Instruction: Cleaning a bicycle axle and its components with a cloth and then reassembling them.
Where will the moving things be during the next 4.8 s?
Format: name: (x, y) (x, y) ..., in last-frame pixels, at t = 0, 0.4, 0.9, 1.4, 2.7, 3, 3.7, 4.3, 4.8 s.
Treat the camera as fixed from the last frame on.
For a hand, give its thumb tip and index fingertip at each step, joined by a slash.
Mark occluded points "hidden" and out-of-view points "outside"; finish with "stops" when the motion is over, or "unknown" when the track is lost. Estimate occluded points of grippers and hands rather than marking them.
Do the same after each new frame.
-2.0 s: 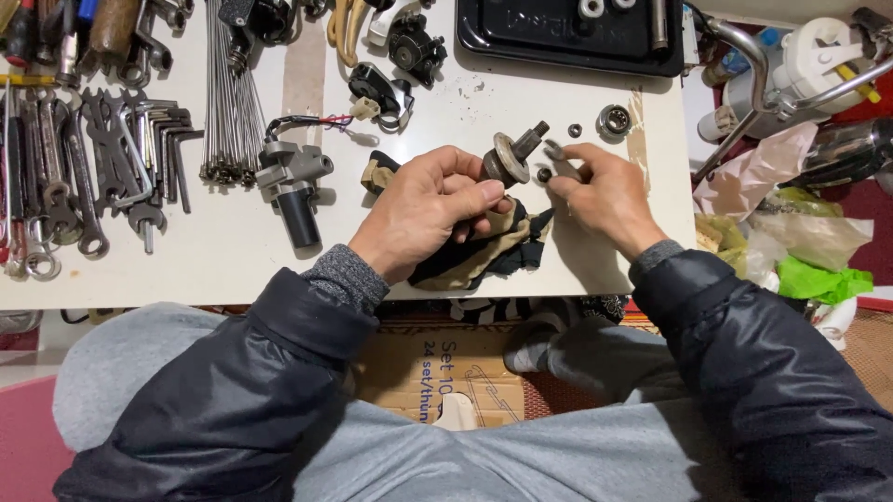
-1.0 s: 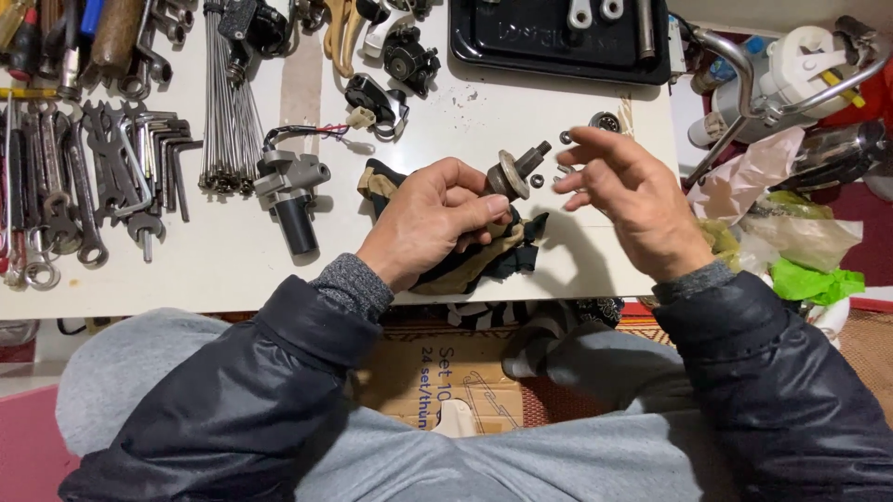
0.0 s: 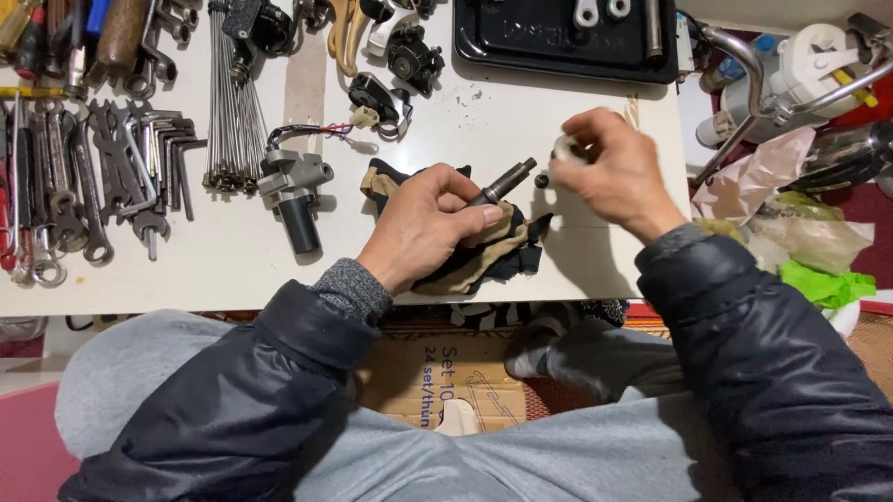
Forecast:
dark steel bicycle axle: (483, 199) (471, 195) (464, 186) (456, 169) (509, 242) hidden hidden (514, 260) (536, 184)
silver bearing cup: (568, 153) (521, 156) (509, 157) stops
black and tan striped cloth: (486, 255) (486, 255) (486, 255) (458, 250) (581, 167) (580, 166) (579, 156) (609, 155) (591, 139)
left hand: (495, 217)/(478, 200) (486, 209)/(468, 195) (475, 197)/(464, 188) (466, 179)/(458, 173) (533, 195)/(536, 226) (534, 206)/(541, 241) (520, 196)/(521, 223) (556, 205)/(536, 256) (535, 182)/(542, 218)
right hand: (549, 170)/(566, 130) (500, 180)/(515, 132) (516, 169)/(528, 173) (486, 233)/(489, 229) (577, 164)/(584, 128) (575, 166)/(588, 136) (541, 148)/(560, 131) (598, 122)/(579, 135) (642, 117)/(541, 202)

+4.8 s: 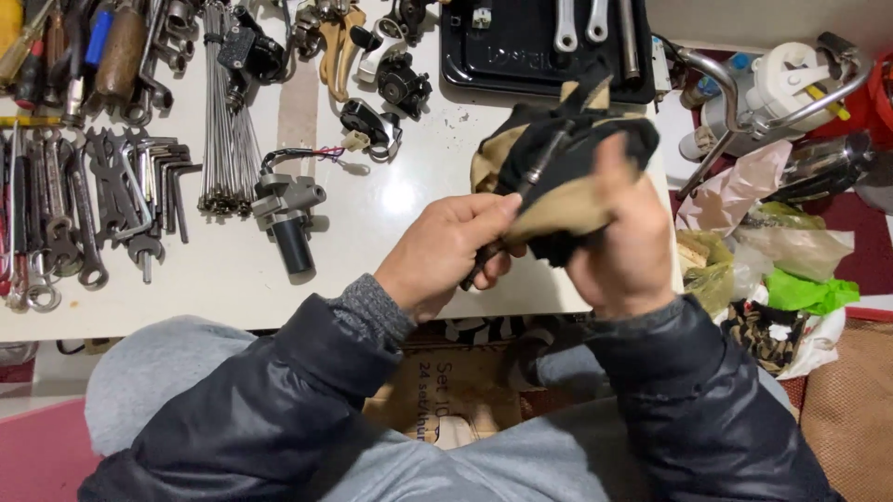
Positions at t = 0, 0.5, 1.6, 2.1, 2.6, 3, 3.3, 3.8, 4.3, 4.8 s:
dark steel bicycle axle: (519, 204) (527, 222) (517, 261) (521, 239) (526, 216) (520, 245) (517, 263) (502, 257) hidden hidden
black and tan striped cloth: (561, 167) (586, 168) (574, 176) (554, 178) (604, 174) (574, 183) (588, 179) (580, 179) (588, 188) (580, 182)
left hand: (519, 202)/(526, 236) (522, 208)/(553, 234) (533, 230)/(539, 253) (518, 236)/(542, 218) (522, 210)/(545, 236) (502, 254)/(533, 239) (533, 231)/(550, 243) (524, 230)/(531, 251) (503, 235)/(502, 261) (507, 226)/(502, 237)
right hand: (613, 142)/(523, 221) (647, 159)/(577, 108) (553, 183)/(593, 147) (535, 196)/(579, 132) (691, 151)/(567, 119) (550, 182)/(576, 162) (590, 184)/(576, 157) (572, 190)/(573, 178) (594, 163)/(595, 157) (580, 154)/(571, 155)

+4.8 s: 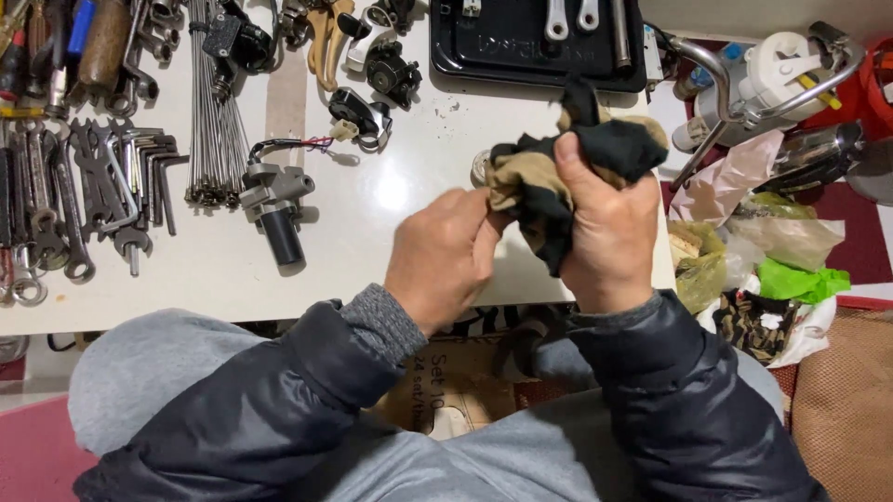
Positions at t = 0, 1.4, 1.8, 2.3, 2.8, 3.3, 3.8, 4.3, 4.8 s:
dark steel bicycle axle: hidden hidden (537, 205) (542, 164) (538, 164) (547, 189) (564, 167) (547, 185) (547, 190)
black and tan striped cloth: (565, 167) (557, 175) (583, 182) (570, 173) (560, 166) (591, 167) (585, 174) (586, 184) (602, 182)
left hand: (495, 214)/(490, 226) (491, 222)/(499, 190) (524, 196)/(537, 235) (515, 203)/(530, 226) (511, 190)/(517, 222) (522, 217)/(544, 233) (516, 210)/(513, 249) (535, 226)/(534, 226) (509, 209)/(557, 234)
right hand: (565, 139)/(558, 141) (537, 157)/(535, 176) (618, 149)/(571, 217) (543, 180)/(582, 149) (555, 164)/(560, 158) (573, 173)/(614, 137) (552, 185)/(582, 180) (576, 196)/(592, 217) (603, 186)/(590, 167)

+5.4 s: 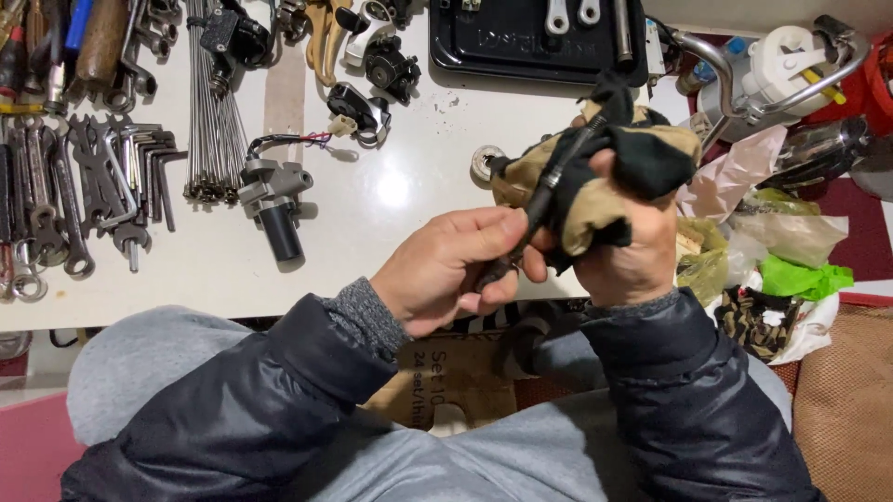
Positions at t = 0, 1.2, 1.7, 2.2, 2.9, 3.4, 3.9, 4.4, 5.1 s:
dark steel bicycle axle: (539, 204) (506, 250) (500, 184) (456, 163) (469, 176) (459, 165) (484, 190) (508, 214) (515, 236)
black and tan striped cloth: (600, 170) (589, 165) (555, 197) (526, 194) (545, 225) (564, 214) (571, 181) (603, 172) (587, 165)
left hand: (521, 222)/(545, 245) (521, 209)/(544, 231) (522, 214)/(523, 204) (488, 171)/(464, 208) (518, 214)/(500, 202) (479, 172)/(487, 199) (522, 217)/(524, 232) (514, 228)/(520, 219) (519, 226)/(537, 243)
right hand: (588, 196)/(605, 155) (590, 140)/(601, 139) (553, 164)/(538, 173) (505, 242)/(503, 193) (576, 214)/(554, 178) (575, 192)/(581, 152) (530, 180)/(566, 143) (639, 135)/(623, 121) (587, 175)/(578, 150)

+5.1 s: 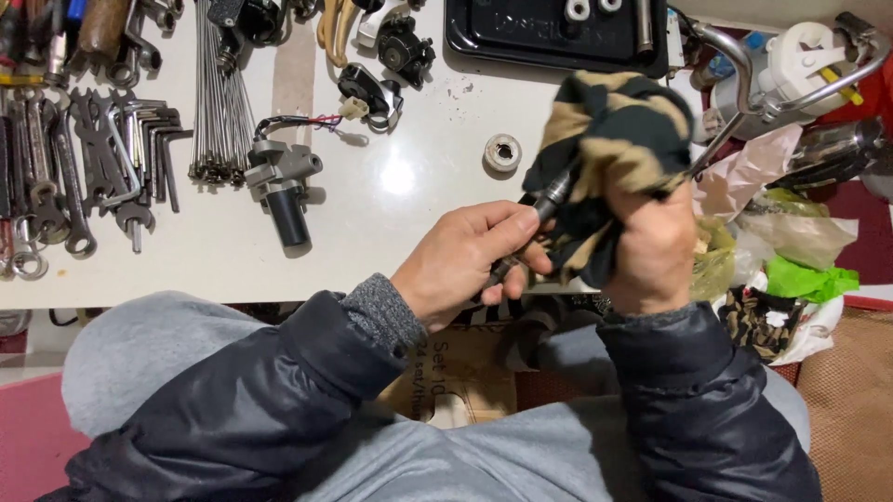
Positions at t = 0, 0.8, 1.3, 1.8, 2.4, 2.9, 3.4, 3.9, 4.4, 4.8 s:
dark steel bicycle axle: (530, 226) (531, 237) (540, 242) (451, 200) (440, 189) (444, 191) (434, 186) (436, 188) stops
black and tan striped cloth: (611, 153) (600, 192) (627, 174) (706, 194) (719, 200) (730, 205) (737, 207) (750, 207) (751, 207) (734, 204)
left hand: (535, 215)/(552, 233) (539, 244)/(544, 257) (546, 233)/(562, 262) (476, 207)/(436, 220) (414, 198)/(401, 197) (414, 200)/(400, 194) (413, 195)/(389, 195) (465, 184)/(451, 176) (510, 190)/(524, 177) (542, 184)/(530, 187)
right hand: (611, 164)/(602, 137) (593, 185)/(579, 153) (633, 168)/(620, 151) (736, 147)/(749, 131) (745, 158)/(759, 146) (764, 160)/(773, 138) (770, 163)/(786, 145) (791, 160)/(813, 129) (786, 160)/(799, 146) (774, 164)/(783, 150)

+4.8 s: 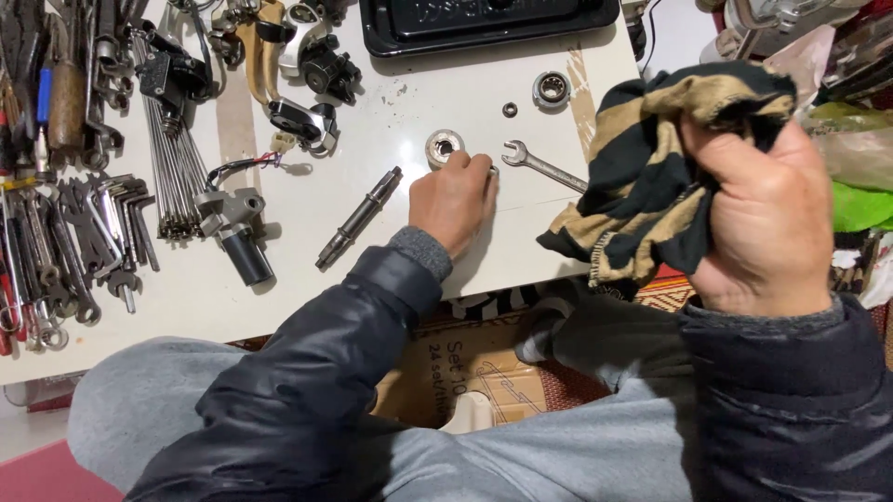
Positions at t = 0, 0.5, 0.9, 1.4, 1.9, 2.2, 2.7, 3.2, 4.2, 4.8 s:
black and tan striped cloth: (653, 167) (564, 195) (459, 197) (463, 210) (471, 215) (465, 197) (475, 221) (475, 221) (468, 221) (479, 231)
small dark axle nut: (493, 172) (465, 199) hidden hidden hidden hidden hidden hidden hidden hidden
left hand: (493, 174)/(483, 180) (471, 214)/(463, 177) (423, 193)/(409, 140) (437, 207)/(401, 144) (444, 210)/(414, 147) (421, 206)/(412, 143) (442, 205)/(424, 156) (442, 208)/(428, 161) (434, 204)/(436, 188) (444, 212)/(453, 196)
right hand: (685, 113)/(694, 94) (583, 148)/(577, 135) (495, 181)/(462, 223) (475, 160)/(465, 147) (472, 171)/(470, 151) (450, 206)/(453, 167) (480, 181)/(474, 179) (472, 180)/(468, 167) (467, 200)/(484, 190) (490, 210)/(486, 186)

